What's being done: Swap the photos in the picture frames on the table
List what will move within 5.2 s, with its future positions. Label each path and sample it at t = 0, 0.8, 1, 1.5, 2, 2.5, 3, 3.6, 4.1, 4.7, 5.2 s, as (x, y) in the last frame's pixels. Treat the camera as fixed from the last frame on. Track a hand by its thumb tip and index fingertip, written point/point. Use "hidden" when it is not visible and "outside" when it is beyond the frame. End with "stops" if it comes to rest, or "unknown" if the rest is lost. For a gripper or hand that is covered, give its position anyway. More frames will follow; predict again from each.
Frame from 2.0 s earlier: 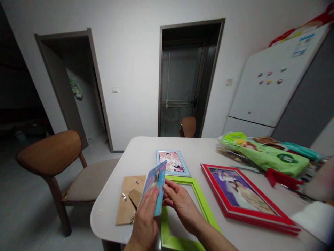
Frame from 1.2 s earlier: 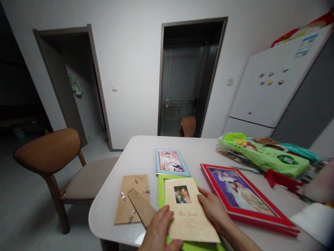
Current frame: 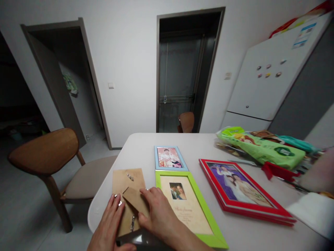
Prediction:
green picture frame: (186, 205) (186, 205) (186, 205) (186, 205) (186, 204) (183, 204) (182, 203) (184, 206) (181, 204) (183, 202) (230, 188)
larger brown backing board with stand: (130, 201) (182, 201) (182, 202) (181, 201) (183, 201) (182, 202) (181, 202) (181, 204) (179, 202) (182, 199) (219, 187)
left hand: (129, 234)/(126, 202) (178, 232)/(175, 209) (177, 231)/(174, 206) outside/(181, 226) outside/(179, 231) outside/(178, 231) outside/(178, 230) outside/(176, 231) outside/(175, 231) (182, 234)/(172, 226) (251, 216)/(215, 179)
right hand: (144, 214)/(141, 192) (197, 220)/(190, 206) (198, 220)/(192, 208) (194, 213)/(190, 206) (197, 196)/(197, 201) (197, 211)/(190, 209) (185, 217)/(176, 211) (177, 184)/(175, 187) (169, 176)/(172, 178) (195, 172)/(192, 173) (232, 181)/(221, 175)

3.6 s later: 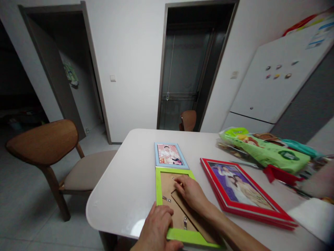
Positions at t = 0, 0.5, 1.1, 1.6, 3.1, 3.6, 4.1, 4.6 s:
green picture frame: (183, 204) (180, 202) (183, 200) (233, 189) (241, 184) stops
light blue picture frame: (170, 155) (170, 155) (170, 155) (170, 155) (178, 180) (168, 194) (170, 200) (170, 198)
pink photo of man in white: (170, 155) (170, 155) (170, 155) (170, 155) (174, 177) hidden hidden hidden
larger brown backing board with stand: (181, 202) (178, 200) (182, 197) (220, 187) hidden hidden hidden hidden
left hand: outside/(174, 229) outside/(173, 228) (181, 232)/(171, 224) (261, 221)/(221, 179) (177, 209)/(176, 195) (149, 209)/(143, 193) (154, 209)/(155, 196) (152, 195)/(155, 182)
right hand: (177, 182)/(175, 184) (169, 173)/(171, 175) (196, 171)/(193, 171) (236, 182)/(224, 175) (206, 194)/(200, 178) (177, 210)/(170, 196) (189, 197)/(182, 188) (186, 187)/(182, 187)

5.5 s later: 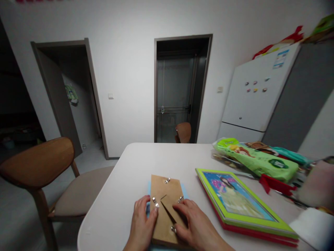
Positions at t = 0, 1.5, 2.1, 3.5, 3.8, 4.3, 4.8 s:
light blue picture frame: (168, 216) (178, 218) (174, 216) stops
pink photo of man in white: hidden (147, 210) (144, 211) (172, 214) (174, 214) (174, 214) hidden
smaller brown backing board with stand: (167, 209) (119, 217) (119, 217) (119, 217) (124, 217) (133, 208) (172, 215)
left hand: (156, 206)/(153, 199) (130, 223)/(130, 211) (147, 250)/(152, 214) outside/(168, 228) outside/(117, 224) (132, 242)/(128, 217) (169, 244)/(168, 227)
right hand: (178, 226)/(171, 210) (194, 210)/(193, 198) (156, 207)/(156, 195) (186, 205)/(186, 194) (141, 243)/(140, 220) (155, 235)/(146, 214) (193, 241)/(182, 223)

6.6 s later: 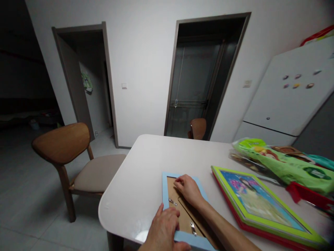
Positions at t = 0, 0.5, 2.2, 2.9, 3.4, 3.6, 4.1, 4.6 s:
green picture frame: (257, 200) (257, 200) (257, 200) (257, 200) (224, 188) (195, 167) (188, 156) (188, 156)
light blue picture frame: (186, 208) (189, 209) (253, 175) (282, 197) (226, 175) (195, 158) (187, 152) (187, 152)
red picture frames: (261, 229) (261, 229) (261, 229) (261, 229) (223, 206) (194, 181) (184, 174) (184, 174)
pink photo of man in white: hidden hidden (250, 171) (282, 194) (227, 174) (196, 156) (188, 150) (188, 150)
left hand: outside/(182, 230) outside/(181, 230) (255, 202)/(235, 186) (257, 234)/(246, 207) (208, 196)/(198, 174) (181, 175)/(177, 162) (171, 160)/(162, 150) (202, 159)/(183, 137)
right hand: (175, 183)/(176, 185) (172, 199)/(171, 203) (278, 198)/(257, 182) (312, 205)/(292, 193) (244, 187)/(234, 188) (208, 165)/(203, 165) (204, 153)/(207, 145) (205, 154)/(203, 138)

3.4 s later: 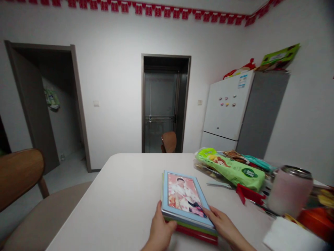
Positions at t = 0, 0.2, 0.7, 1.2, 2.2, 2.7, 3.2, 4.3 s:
green picture frame: (187, 211) (160, 191) (143, 186) stops
light blue picture frame: (185, 197) (158, 180) (146, 178) (146, 178) (148, 203) (152, 227) outside outside
red picture frames: (192, 231) (163, 206) (149, 202) stops
pink photo of man in white: (185, 195) (158, 179) (145, 176) (145, 176) (148, 200) hidden hidden hidden
left hand: (174, 224)/(164, 199) (148, 204)/(144, 187) (133, 189)/(126, 176) (146, 192)/(136, 164) (139, 214)/(143, 210) unknown
right hand: (202, 205)/(197, 208) (172, 186)/(170, 186) (165, 174)/(169, 164) (151, 184)/(153, 164) (148, 237)/(141, 222) unknown

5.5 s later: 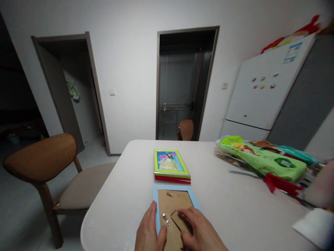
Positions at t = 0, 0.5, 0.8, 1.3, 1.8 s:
light blue picture frame: (177, 220) (183, 218) (187, 220) stops
pink photo of man in white: hidden (182, 220) (186, 220) (178, 207) (154, 221)
smaller brown backing board with stand: (177, 220) (146, 216) (135, 216) (129, 215) (129, 215)
left hand: (162, 225)/(155, 204) (136, 201)/(136, 204) (123, 202)/(120, 193) (191, 242)/(190, 209) (132, 232)/(128, 213)
right hand: (188, 232)/(178, 212) (196, 211)/(195, 197) (203, 209)/(199, 194) (200, 204)/(201, 188) (205, 207)/(203, 196)

